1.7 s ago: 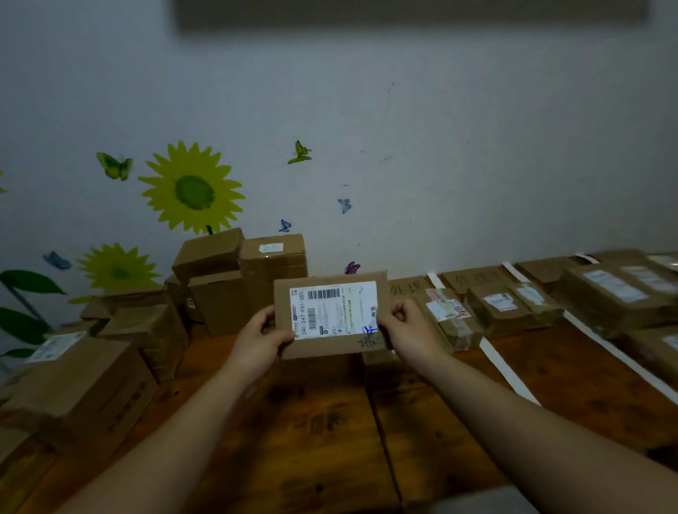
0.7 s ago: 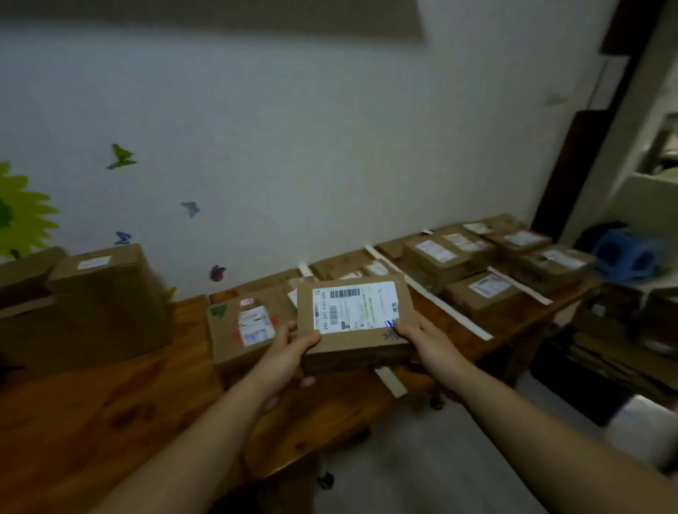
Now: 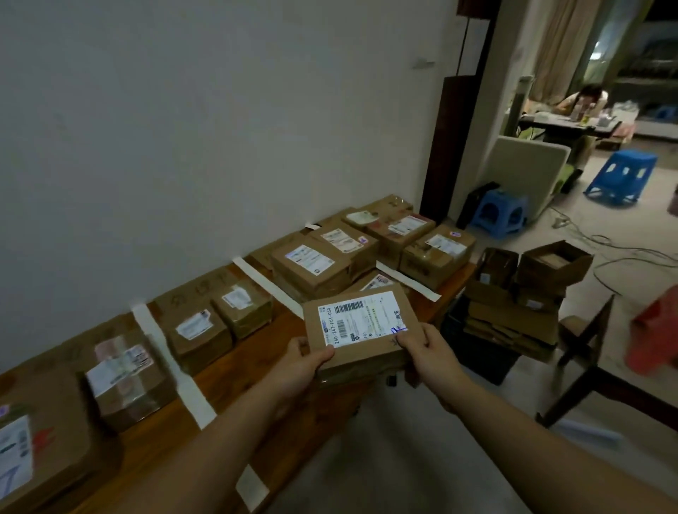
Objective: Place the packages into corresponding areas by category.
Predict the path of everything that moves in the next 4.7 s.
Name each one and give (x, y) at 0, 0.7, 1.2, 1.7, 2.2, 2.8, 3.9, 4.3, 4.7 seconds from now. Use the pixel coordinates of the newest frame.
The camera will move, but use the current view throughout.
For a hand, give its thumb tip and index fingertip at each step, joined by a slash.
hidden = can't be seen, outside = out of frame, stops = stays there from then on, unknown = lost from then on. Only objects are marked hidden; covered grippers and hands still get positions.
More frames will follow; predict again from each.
cardboard box with white label and blue handwritten mark: (363, 333) (373, 280) (372, 281) (371, 287) (392, 284) (397, 267) stops
left hand: (332, 344)/(314, 336) (368, 288)/(356, 281) (372, 287)/(345, 280) (370, 289)/(341, 279) (384, 276)/(357, 265) (414, 274)/(387, 253) (182, 370)/(126, 361) outside unknown
right hand: (396, 329)/(405, 323) (395, 268)/(398, 255) (398, 261)/(397, 257) (395, 263)/(389, 260) (418, 275)/(414, 264) (421, 263)/(412, 254) (241, 318)/(231, 307) outside outside

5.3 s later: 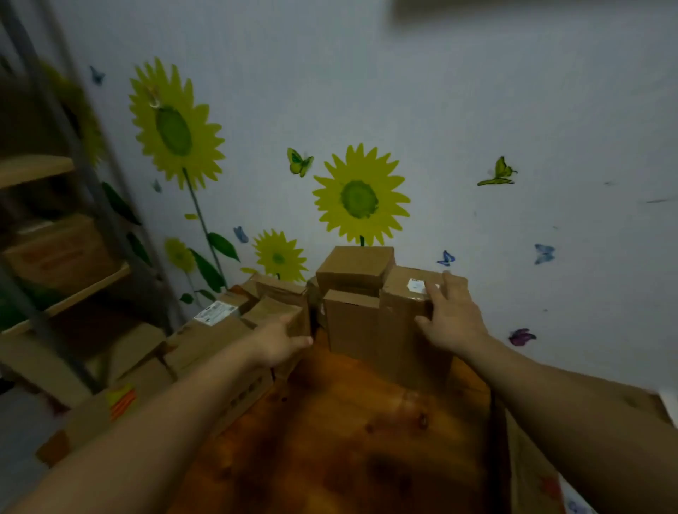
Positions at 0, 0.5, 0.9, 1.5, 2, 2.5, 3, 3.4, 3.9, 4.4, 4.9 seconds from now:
long taped cardboard box with shipping label and small end label: (420, 323) (420, 338) (401, 400) (404, 384) (428, 403) outside hidden outside outside outside outside
left hand: (313, 337)/(296, 307) (398, 317)/(387, 289) (376, 362)/(371, 384) (341, 466)/(336, 420) outside/(319, 466) outside unknown
right hand: (412, 315)/(426, 279) (431, 336)/(453, 312) (435, 385)/(426, 404) (409, 490)/(438, 433) outside unknown

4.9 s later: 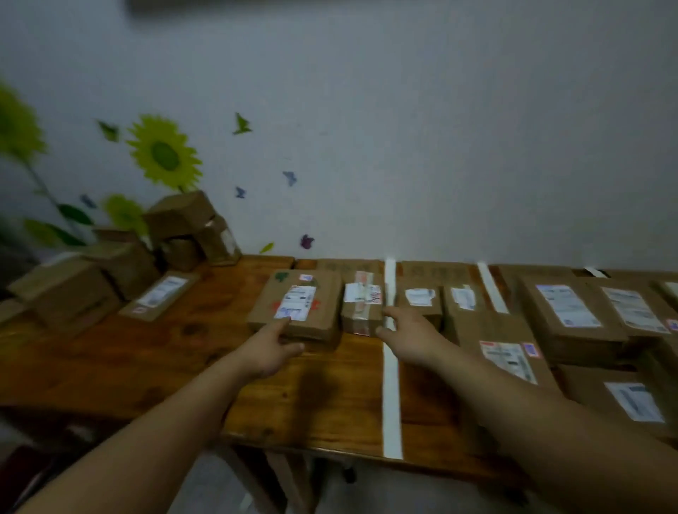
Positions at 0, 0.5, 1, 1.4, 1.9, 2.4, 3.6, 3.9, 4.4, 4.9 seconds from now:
flat cardboard box with label and two red-edged stickers: (161, 295) (161, 295) (161, 295) (161, 295) (157, 298) (169, 260) (182, 245) (245, 290) (362, 375) (403, 358)
left hand: (304, 342)/(296, 313) (69, 341)/(60, 317) (70, 292)/(62, 277) (101, 292)/(100, 281) (131, 303)/(139, 301) (134, 284)/(140, 267) (153, 259)/(168, 244) (215, 298)/(231, 284) (335, 396)/(351, 355) (383, 391)/(394, 368)
right hand: (373, 325)/(376, 307) (151, 311)/(168, 297) (136, 276)/(145, 267) (149, 292)/(162, 287) (142, 308)/(157, 305) (160, 281)/(176, 264) (169, 268)/(190, 252) (239, 315)/(280, 304) (357, 416)/(395, 391) (411, 386)/(428, 374)

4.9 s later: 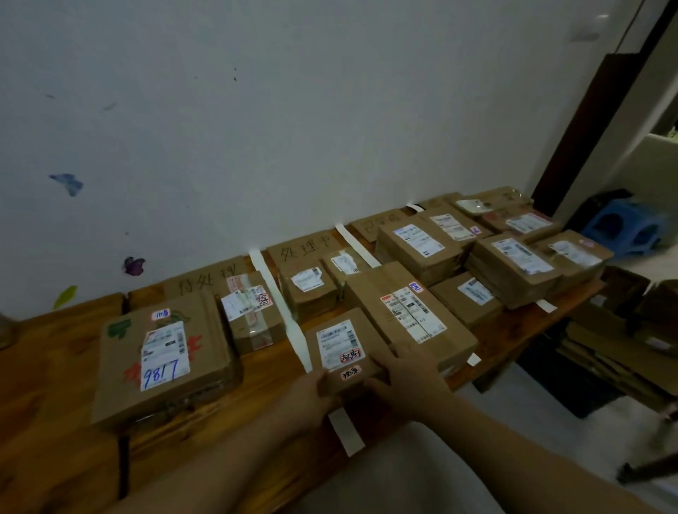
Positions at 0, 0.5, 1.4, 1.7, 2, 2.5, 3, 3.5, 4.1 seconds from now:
flat cardboard box with label and two red-edged stickers: (344, 352) (351, 350) (354, 366) stops
left hand: (336, 395)/(333, 365) (360, 392)/(347, 365) (154, 434)/(110, 398) outside outside outside outside outside outside
right hand: (363, 375)/(368, 353) (387, 382)/(376, 356) (234, 379)/(233, 349) (11, 450)/(45, 404) outside outside outside outside outside

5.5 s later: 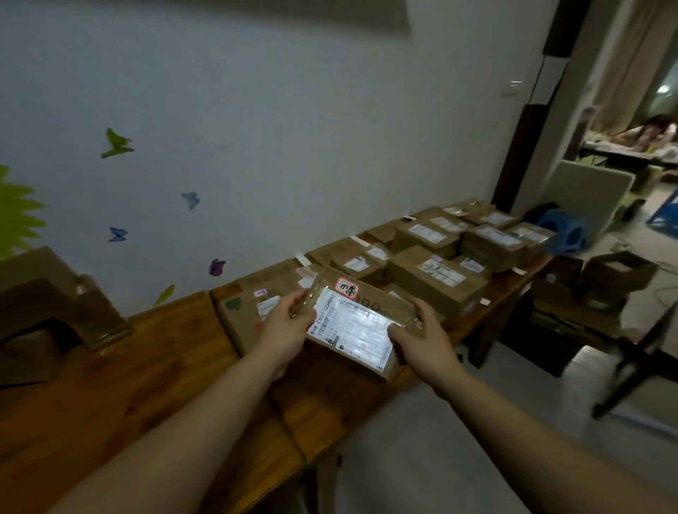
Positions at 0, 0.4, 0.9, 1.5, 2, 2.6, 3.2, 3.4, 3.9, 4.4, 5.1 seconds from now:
cardboard box with printed characters, clear tape and white label: (355, 323) (406, 297) (394, 281) (400, 276) (402, 281) stops
cardboard box with yellow and red tape: outside outside outside outside outside outside outside outside outside outside (86, 364)
left hand: (313, 308)/(305, 286) (407, 307)/(381, 271) (397, 287)/(384, 269) (424, 277)/(406, 263) (371, 288)/(340, 274) (51, 448)/outside outside outside outside outside (33, 381)/(24, 359)
right hand: (389, 324)/(400, 298) (442, 302)/(446, 279) (417, 279)/(418, 259) (433, 273)/(420, 260) (385, 270)/(370, 260) (157, 346)/(153, 320) outside outside outside outside (111, 364)/(109, 330)

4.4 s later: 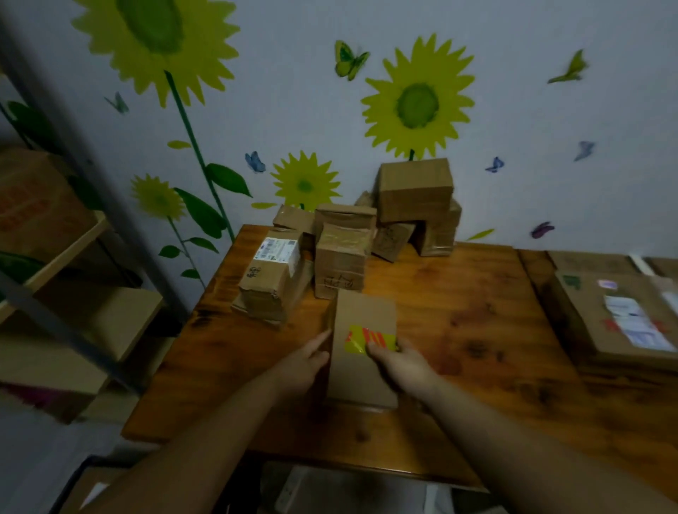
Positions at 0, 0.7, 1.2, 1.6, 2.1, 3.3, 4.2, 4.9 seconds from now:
cardboard box with yellow and red tape: (362, 349) (569, 296) (651, 275) outside outside outside outside hidden
left hand: (326, 346)/(327, 324) (536, 290)/(521, 265) (607, 287)/(605, 263) (652, 372)/outside outside outside outside/(664, 341) (465, 274)/(417, 242)
right hand: (366, 344)/(373, 338) (603, 311)/(597, 275) outside outside outside outside outside (545, 264)/(535, 249)

